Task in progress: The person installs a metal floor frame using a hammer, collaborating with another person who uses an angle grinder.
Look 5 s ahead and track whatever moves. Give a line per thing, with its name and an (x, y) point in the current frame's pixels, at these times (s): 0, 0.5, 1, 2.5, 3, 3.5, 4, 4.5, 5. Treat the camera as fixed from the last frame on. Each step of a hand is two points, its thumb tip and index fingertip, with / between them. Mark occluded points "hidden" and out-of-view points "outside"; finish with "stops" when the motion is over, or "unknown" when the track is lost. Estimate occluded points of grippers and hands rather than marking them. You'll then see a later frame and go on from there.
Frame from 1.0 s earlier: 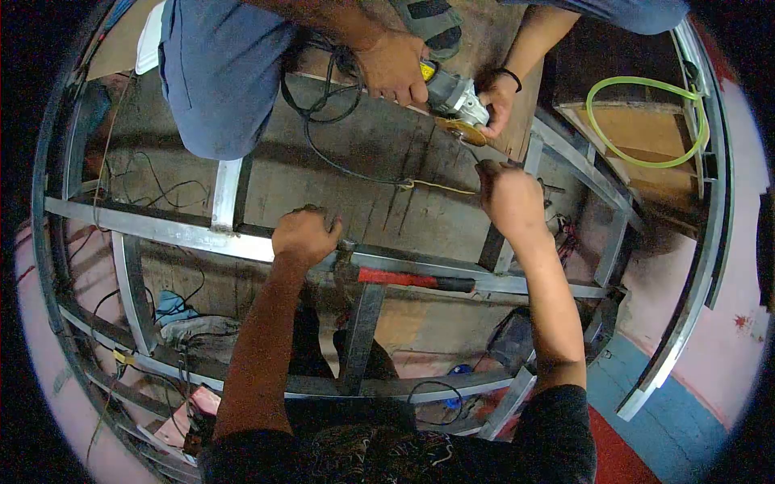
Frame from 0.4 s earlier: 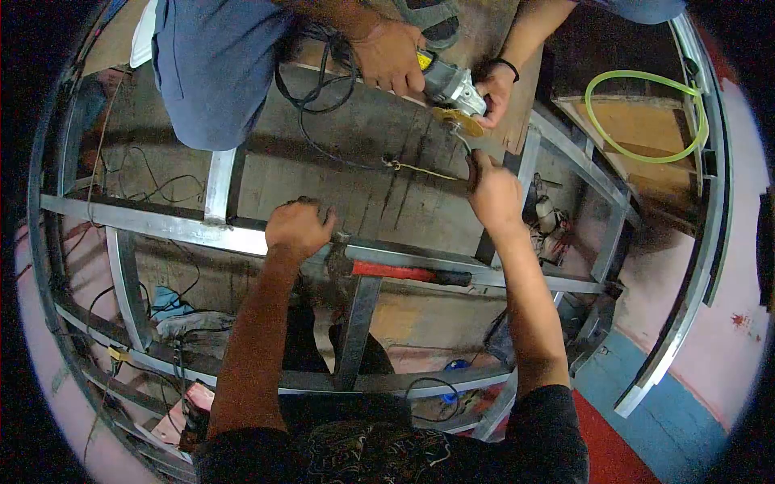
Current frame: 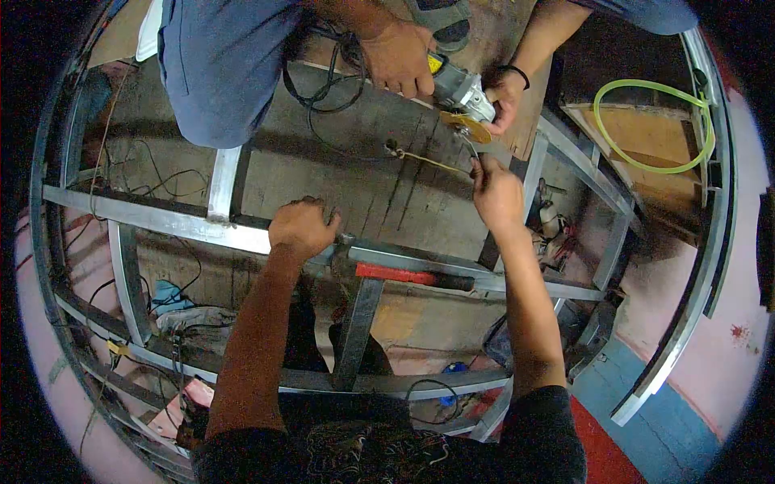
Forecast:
metal wrench with yellow string: (472, 150) (467, 149) (486, 148) (489, 145) (479, 134) (483, 137) (484, 137) (500, 137) (506, 138)
angle grinder: (454, 87) (454, 87) (454, 87) (454, 87) (454, 87) (454, 87) (454, 87) (467, 93) (469, 99)
left hand: (338, 213)/(316, 214) (338, 214)/(317, 214) (336, 215)/(317, 216) (336, 216)/(318, 220) (338, 216)/(316, 219) (339, 217)/(316, 217) (365, 206)/(355, 191) (461, 138)/(487, 88) (467, 140)/(487, 95)
right hand: (476, 164)/(482, 168) (464, 163)/(468, 169) (491, 168)/(493, 157) (502, 149)/(505, 145) (500, 151)/(504, 147) (502, 145)/(500, 140) (505, 147)/(501, 144) (496, 144)/(499, 138) (485, 185)/(488, 181)

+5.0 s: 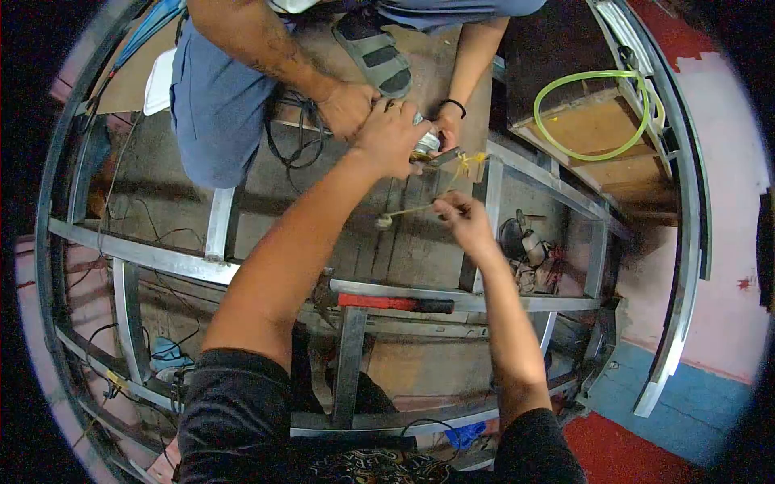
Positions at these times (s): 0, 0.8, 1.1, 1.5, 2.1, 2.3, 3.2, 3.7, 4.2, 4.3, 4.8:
red-handled claw hammer: (377, 302) (410, 294) (477, 169) (496, 195) (475, 145) (490, 182) (451, 132) (497, 214) (560, 265) (533, 292) (398, 321)
left hand: (416, 168)/(426, 127) (410, 169)/(418, 128) (405, 164)/(418, 132) (403, 163)/(418, 130) (407, 161)/(413, 131) (404, 161)/(413, 133) (419, 163)/(425, 122) (423, 152)/(425, 126) (421, 166)/(424, 130) stops
right hand: (438, 202)/(441, 200) (419, 314)/(423, 301) (468, 211)/(472, 189) (505, 223)/(510, 194) (489, 179)/(488, 142) (529, 198)/(503, 159) (480, 188)/(484, 154) (517, 243)/(528, 232) (565, 292)/(566, 284) (528, 318)/(528, 313) (391, 337)/(390, 331)

